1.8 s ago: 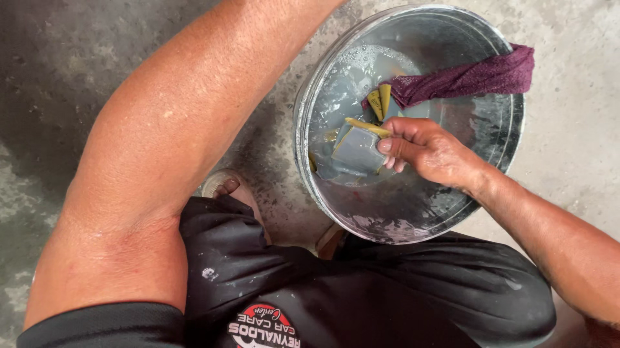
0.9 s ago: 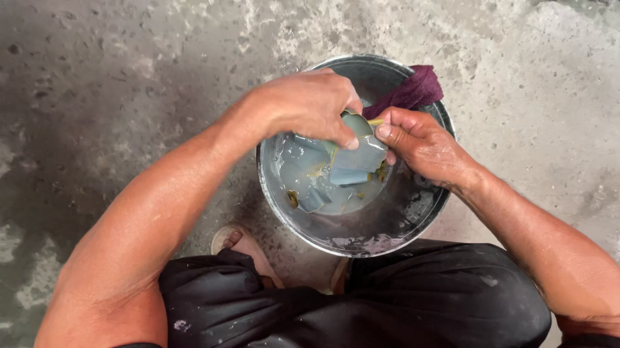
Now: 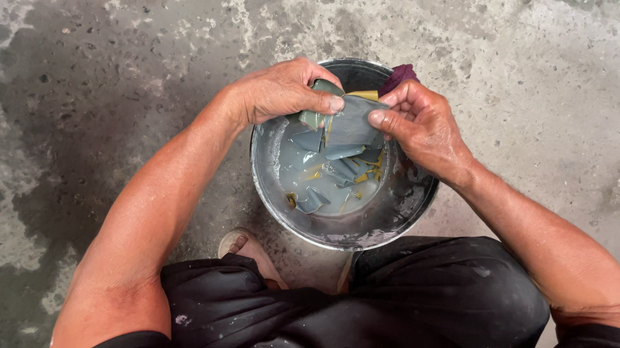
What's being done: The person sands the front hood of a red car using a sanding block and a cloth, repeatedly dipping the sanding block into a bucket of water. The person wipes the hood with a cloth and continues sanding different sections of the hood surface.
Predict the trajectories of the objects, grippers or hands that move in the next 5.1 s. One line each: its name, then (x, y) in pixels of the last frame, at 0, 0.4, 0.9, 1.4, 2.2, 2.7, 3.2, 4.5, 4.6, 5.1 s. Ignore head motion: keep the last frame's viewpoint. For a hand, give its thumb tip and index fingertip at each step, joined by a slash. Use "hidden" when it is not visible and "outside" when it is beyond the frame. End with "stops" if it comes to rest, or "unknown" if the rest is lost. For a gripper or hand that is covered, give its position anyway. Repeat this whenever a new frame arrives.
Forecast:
grey sandpaper sheet with yellow backing: (355, 118) (371, 104) (383, 99) (375, 99) (365, 76) (386, 81) (385, 68) (374, 102) (373, 102) (388, 85)
green-grey sandpaper piece: (319, 102) (312, 96) (325, 150) (325, 121) (336, 92) (347, 65) (335, 59) hidden hidden (324, 138)
small blue-grey sandpaper piece with yellow edge: (339, 143) (333, 125) (338, 175) (333, 165) stops
left hand: (341, 110)/(342, 112) (332, 103)/(330, 101) (339, 159)/(339, 153) (341, 110)/(334, 112) (355, 62)/(354, 76) (375, 74)/(362, 66) (352, 65)/(353, 58) (342, 136)/(333, 144) (345, 137)/(339, 148) (340, 105)/(350, 125)
right hand: (376, 113)/(381, 107) (401, 86)/(398, 87) (410, 82)/(410, 79) (400, 87)/(401, 78) (377, 124)/(400, 64) (411, 79)/(400, 78) (426, 67)/(417, 68) (379, 96)/(365, 94) (378, 95)/(365, 94) (392, 90)/(387, 80)

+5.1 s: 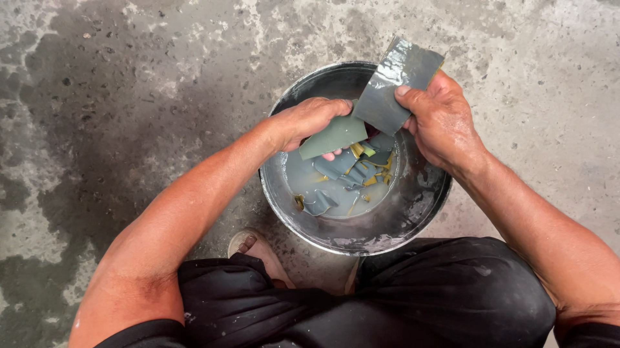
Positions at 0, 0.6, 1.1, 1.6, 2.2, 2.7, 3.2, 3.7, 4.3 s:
grey sandpaper sheet with yellow backing: (397, 85) (399, 83) (380, 106) hidden hidden (312, 53) hidden hidden hidden
green-grey sandpaper piece: (332, 137) (347, 160) (333, 145) hidden hidden hidden hidden hidden hidden
left hand: (348, 105)/(358, 125) (345, 157)/(361, 153) (323, 118)/(324, 118) (337, 118)/(333, 124) (322, 137)/(326, 138) unknown
right hand: (401, 89)/(396, 79) (401, 88)/(396, 75) (379, 109)/(372, 101) (328, 127)/(323, 127) (342, 124)/(328, 125) outside unknown

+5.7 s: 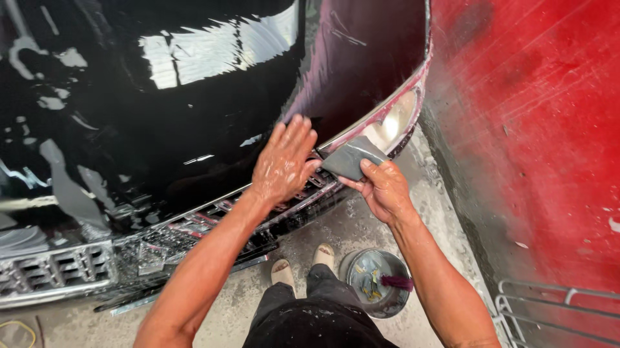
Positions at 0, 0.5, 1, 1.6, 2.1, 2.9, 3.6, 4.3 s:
grey sandpaper sheet with yellow backing: (353, 159) (319, 157) (322, 179) (326, 195) (310, 181) (308, 155) (247, 174) outside
left hand: (319, 162)/(312, 129) (311, 184)/(303, 173) (308, 190)/(300, 178) (295, 199)/(304, 182) (296, 182)/(306, 184) (266, 163)/(258, 146) (66, 46)/(42, 23) (55, 52)/(31, 32)
right hand: (363, 160)/(351, 148) (317, 169)/(314, 161) (317, 181)/(316, 179) (338, 167)/(327, 177) (332, 199)/(345, 144) (334, 142)/(307, 135) (261, 186)/(237, 161) outside

